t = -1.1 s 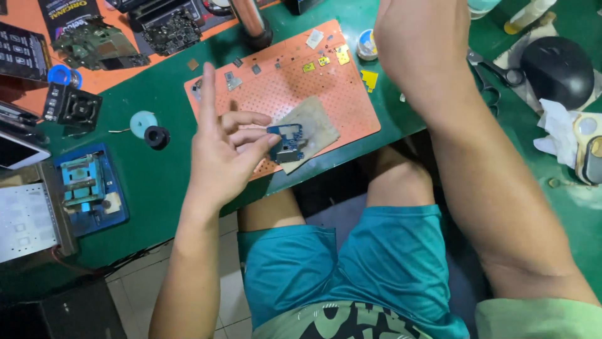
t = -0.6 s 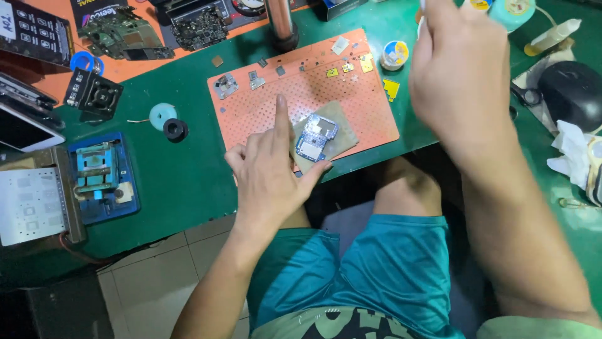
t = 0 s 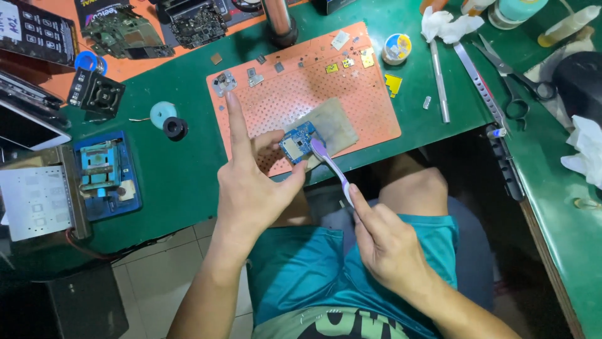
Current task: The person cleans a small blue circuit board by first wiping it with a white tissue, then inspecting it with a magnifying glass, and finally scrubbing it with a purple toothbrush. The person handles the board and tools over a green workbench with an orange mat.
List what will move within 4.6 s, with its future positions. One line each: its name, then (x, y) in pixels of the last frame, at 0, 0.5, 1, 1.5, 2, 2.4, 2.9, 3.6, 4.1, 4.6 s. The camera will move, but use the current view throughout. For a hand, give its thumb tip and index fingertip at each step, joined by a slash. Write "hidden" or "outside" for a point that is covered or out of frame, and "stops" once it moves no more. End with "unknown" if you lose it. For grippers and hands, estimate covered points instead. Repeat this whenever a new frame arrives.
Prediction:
small blue circuit board: (300, 142) (303, 136) (308, 137) (309, 135) (318, 135) (309, 136) (310, 134) (309, 134) (315, 135) (316, 139)
purple and white toothbrush: (340, 177) (337, 167) (334, 175) (336, 172) (336, 165) (335, 160) (351, 170) (333, 168) (329, 164) (332, 163)
left hand: (306, 162)/(229, 97) (311, 159)/(232, 83) (312, 158)/(233, 73) (311, 155)/(230, 73) (314, 156)/(237, 73) (311, 154)/(234, 70) (313, 156)/(234, 76) (310, 156)/(234, 71) (311, 155)/(239, 69) (314, 158)/(241, 71)
right hand: (357, 214)/(352, 185) (356, 212)/(348, 175) (351, 213)/(346, 179) (354, 214)/(348, 178) (353, 208)/(346, 172) (351, 200)/(343, 160) (368, 214)/(360, 176) (350, 211)/(345, 178) (345, 204)/(340, 169) (349, 202)/(342, 164)

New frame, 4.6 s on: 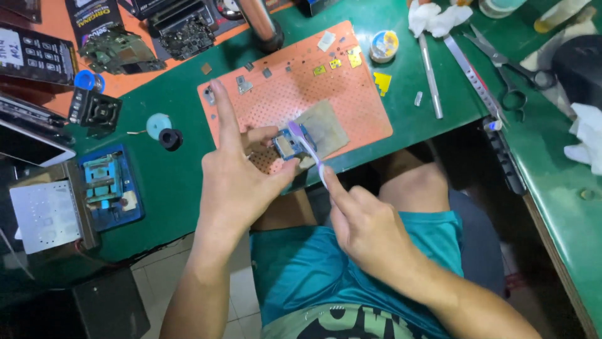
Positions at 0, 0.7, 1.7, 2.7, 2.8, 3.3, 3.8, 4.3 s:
small blue circuit board: (293, 142) (288, 149) (289, 150) (387, 142) (398, 143) (557, 93) (577, 106) hidden
purple and white toothbrush: (318, 163) (369, 175) (309, 155) (526, 80) (547, 65) stops
white tissue: (585, 137) (585, 137) (585, 137) (585, 137) (585, 137) (532, 126) outside (455, 136)
left hand: (293, 161)/(209, 81) (267, 149)/(237, 77) (303, 167)/(219, 92) (369, 176)/(362, 58) (380, 178)/(375, 62) (508, 140)/outside (509, 146)/outside (490, 159)/outside
right hand: (337, 202)/(326, 164) (384, 210)/(380, 178) (338, 196)/(323, 157) (511, 102)/(530, 74) (552, 97)/(577, 67) outside outside (558, 139)/outside

